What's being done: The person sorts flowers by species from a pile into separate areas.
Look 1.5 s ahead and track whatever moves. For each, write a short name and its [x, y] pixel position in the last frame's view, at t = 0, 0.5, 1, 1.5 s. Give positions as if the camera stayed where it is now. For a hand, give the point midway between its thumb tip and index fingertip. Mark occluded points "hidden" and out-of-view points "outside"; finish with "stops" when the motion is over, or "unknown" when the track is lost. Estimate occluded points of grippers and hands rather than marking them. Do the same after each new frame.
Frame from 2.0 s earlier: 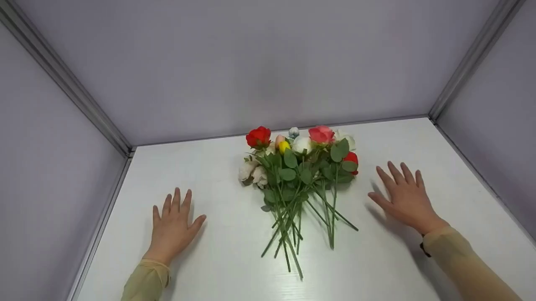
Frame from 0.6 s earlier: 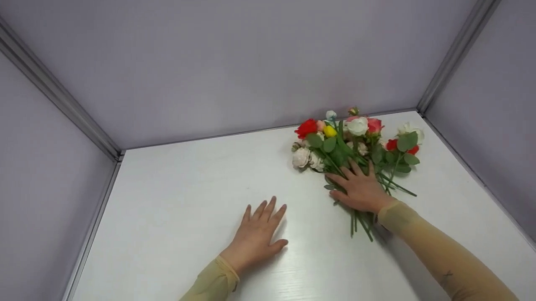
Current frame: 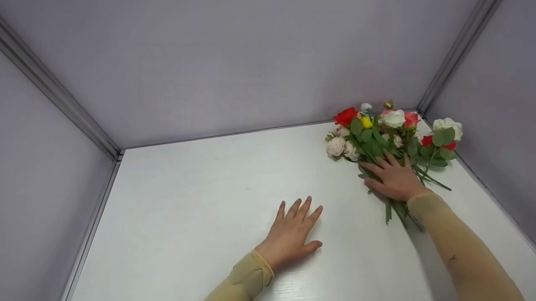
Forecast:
red rose: [359, 132] [356, 133] [346, 139] [345, 164]
right hand: [362, 171] [361, 170] [410, 151] [381, 175]

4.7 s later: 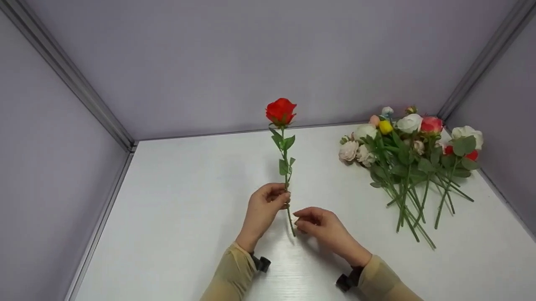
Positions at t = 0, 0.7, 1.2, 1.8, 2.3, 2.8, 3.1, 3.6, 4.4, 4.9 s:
red rose: [286, 161] [150, 180] stops
pink rose: [431, 147] [431, 147] [431, 147] [431, 147] [431, 147] [431, 147] [432, 156] [415, 149] [286, 170] [279, 167]
left hand: [289, 189] [153, 194] [148, 197] [191, 176] [311, 226] [364, 261] [360, 259] [338, 223] [290, 184] [285, 182]
right hand: [297, 218] [258, 215] [249, 225] [318, 189] [420, 179] [421, 195] [420, 193] [396, 184] [292, 214] [289, 224]

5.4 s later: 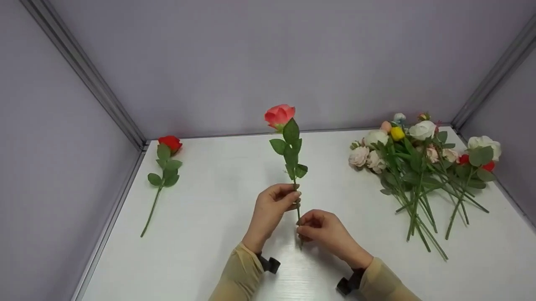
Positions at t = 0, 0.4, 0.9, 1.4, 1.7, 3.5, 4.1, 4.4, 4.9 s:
pink rose: [293, 166] [296, 167] [297, 166] [294, 164] [230, 161] [181, 177] stops
cream white peony: [483, 150] [483, 150] [483, 150] [483, 150] [483, 150] [483, 150] [482, 149] [477, 138] [492, 143]
left hand: [300, 189] [301, 191] [301, 192] [294, 189] [223, 183] [334, 249] [344, 261] unknown
right hand: [298, 226] [298, 227] [298, 226] [298, 220] [293, 209] [456, 182] [439, 181] [438, 172] [441, 172]

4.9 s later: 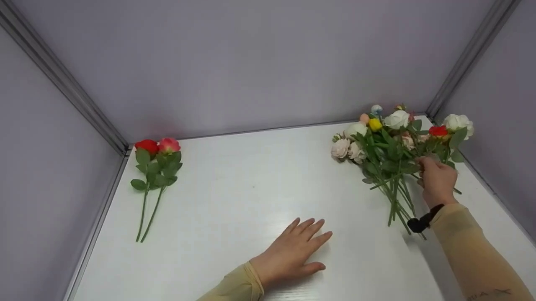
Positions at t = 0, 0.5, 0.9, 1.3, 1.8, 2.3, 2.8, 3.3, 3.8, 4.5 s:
red rose: [435, 156] [373, 148] [319, 156] [310, 158] [313, 159] [314, 158] [304, 158] [153, 175] stops
cream white peony: [458, 128] [442, 142] stops
left hand: [329, 247] [324, 222] [315, 207] [312, 210] [311, 211] [312, 211] [289, 206] [156, 207] [152, 208] [239, 196]
right hand: [416, 159] [371, 157] [315, 169] [310, 172] [310, 175] [309, 177] [300, 176] [246, 207] [240, 220] [321, 173]

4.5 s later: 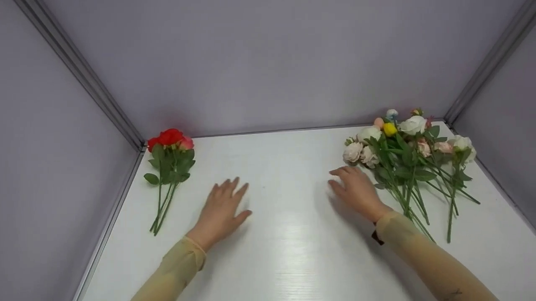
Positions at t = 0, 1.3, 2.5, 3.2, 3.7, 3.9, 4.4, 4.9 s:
white rose: [413, 140] hidden [319, 150] [228, 161] [187, 167] [187, 167] [192, 170] [192, 170]
left hand: [249, 196] [337, 226] [316, 211] [213, 202] [174, 210] [175, 209] [236, 200] [343, 252]

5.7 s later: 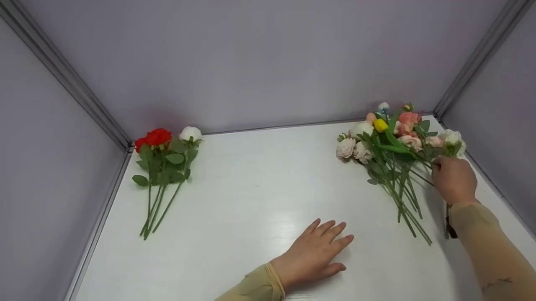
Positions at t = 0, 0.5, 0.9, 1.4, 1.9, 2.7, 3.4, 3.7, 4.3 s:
blue and white tulip: [384, 111] [384, 111] [384, 122] [391, 136] [374, 138] [351, 139] [331, 137] [335, 133] [387, 141]
yellow tulip: [381, 126] [381, 126] [381, 126] [384, 124] [371, 125] [355, 132] [330, 141] [335, 134] [384, 132]
right hand: [432, 163] [399, 167] [390, 167] [392, 164] [375, 166] [356, 165] [343, 170] [348, 163] [378, 156]

